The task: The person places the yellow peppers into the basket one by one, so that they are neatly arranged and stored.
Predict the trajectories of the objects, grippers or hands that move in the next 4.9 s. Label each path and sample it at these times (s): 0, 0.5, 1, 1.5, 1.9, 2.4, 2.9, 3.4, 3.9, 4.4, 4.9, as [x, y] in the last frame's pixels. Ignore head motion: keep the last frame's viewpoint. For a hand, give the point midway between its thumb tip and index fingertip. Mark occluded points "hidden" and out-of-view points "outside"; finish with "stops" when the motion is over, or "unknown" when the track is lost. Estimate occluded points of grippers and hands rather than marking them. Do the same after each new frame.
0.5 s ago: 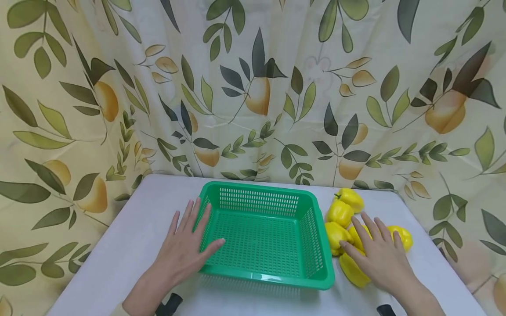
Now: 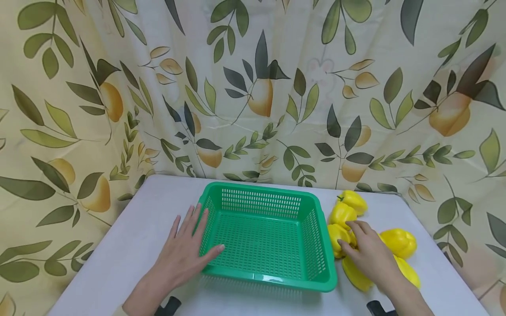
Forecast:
yellow bell pepper: [338, 239] [338, 239] [337, 237] [337, 236] [340, 229] [344, 226] [341, 220] [333, 213] [312, 212] [287, 216] [265, 216]
left hand: [225, 227] [220, 237] [219, 242] unknown
right hand: [350, 232] [346, 239] [343, 237] [347, 235] [351, 230] [353, 227] [353, 219] [341, 209] [321, 208] [294, 213] [272, 214]

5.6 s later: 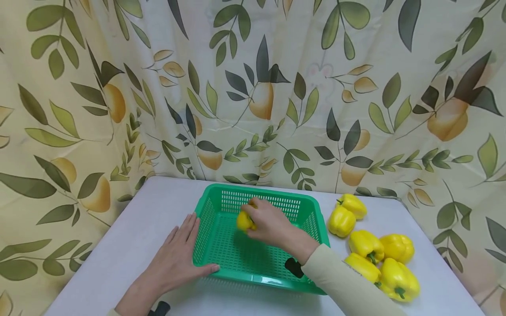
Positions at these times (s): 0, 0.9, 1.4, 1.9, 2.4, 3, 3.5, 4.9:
yellow bell pepper: [246, 221] [226, 223] [219, 222] stops
right hand: [254, 220] [234, 220] [228, 220] [222, 221] [240, 213] [269, 211] [293, 217] [355, 238]

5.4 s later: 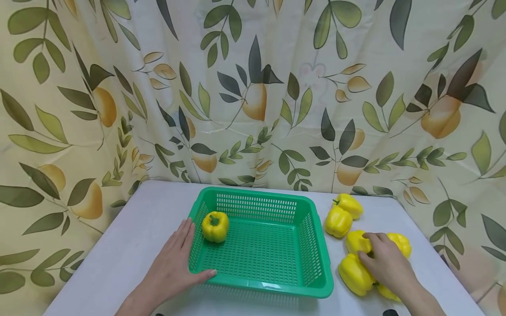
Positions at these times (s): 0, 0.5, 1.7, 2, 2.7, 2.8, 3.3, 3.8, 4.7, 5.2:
yellow bell pepper: [358, 243] [359, 243] [358, 236] [359, 236] [360, 232] [360, 232] [358, 231] [358, 231] [354, 225] [343, 217]
right hand: [370, 243] [369, 241] [368, 234] [368, 233] [369, 232] [369, 231] [368, 230] [367, 230] [356, 226] [347, 222]

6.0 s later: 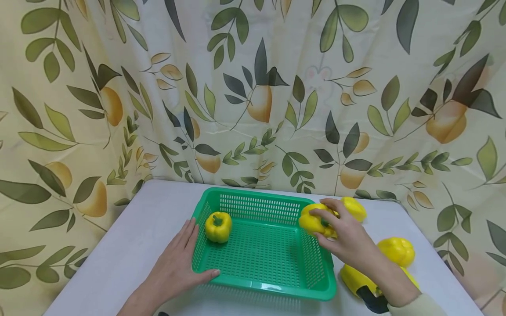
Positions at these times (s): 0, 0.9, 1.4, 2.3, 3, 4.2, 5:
yellow bell pepper: [318, 220] [285, 226] [271, 229] [243, 236] [225, 246] [212, 248] [215, 245]
right hand: [321, 223] [287, 230] [274, 235] [248, 242] [230, 251] [215, 250] [234, 236]

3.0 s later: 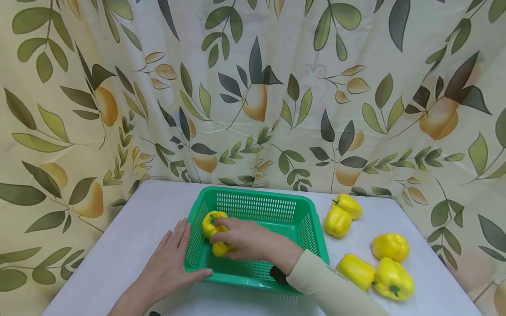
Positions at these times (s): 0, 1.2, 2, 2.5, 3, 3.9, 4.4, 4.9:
yellow bell pepper: [222, 245] [209, 246] [212, 243] stops
right hand: [227, 249] [212, 248] [231, 235] [254, 229] [284, 226] [330, 233] [350, 251] [355, 268]

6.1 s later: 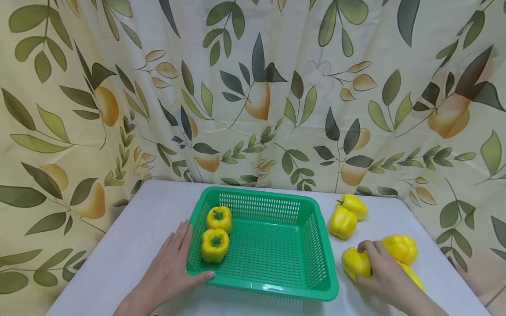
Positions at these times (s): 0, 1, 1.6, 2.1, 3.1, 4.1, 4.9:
yellow bell pepper: [357, 264] [357, 265] [356, 266] [355, 264] [358, 247] [344, 228] [316, 221]
right hand: [364, 264] [358, 258] [357, 259] [356, 258] [360, 244] [346, 226] [320, 220]

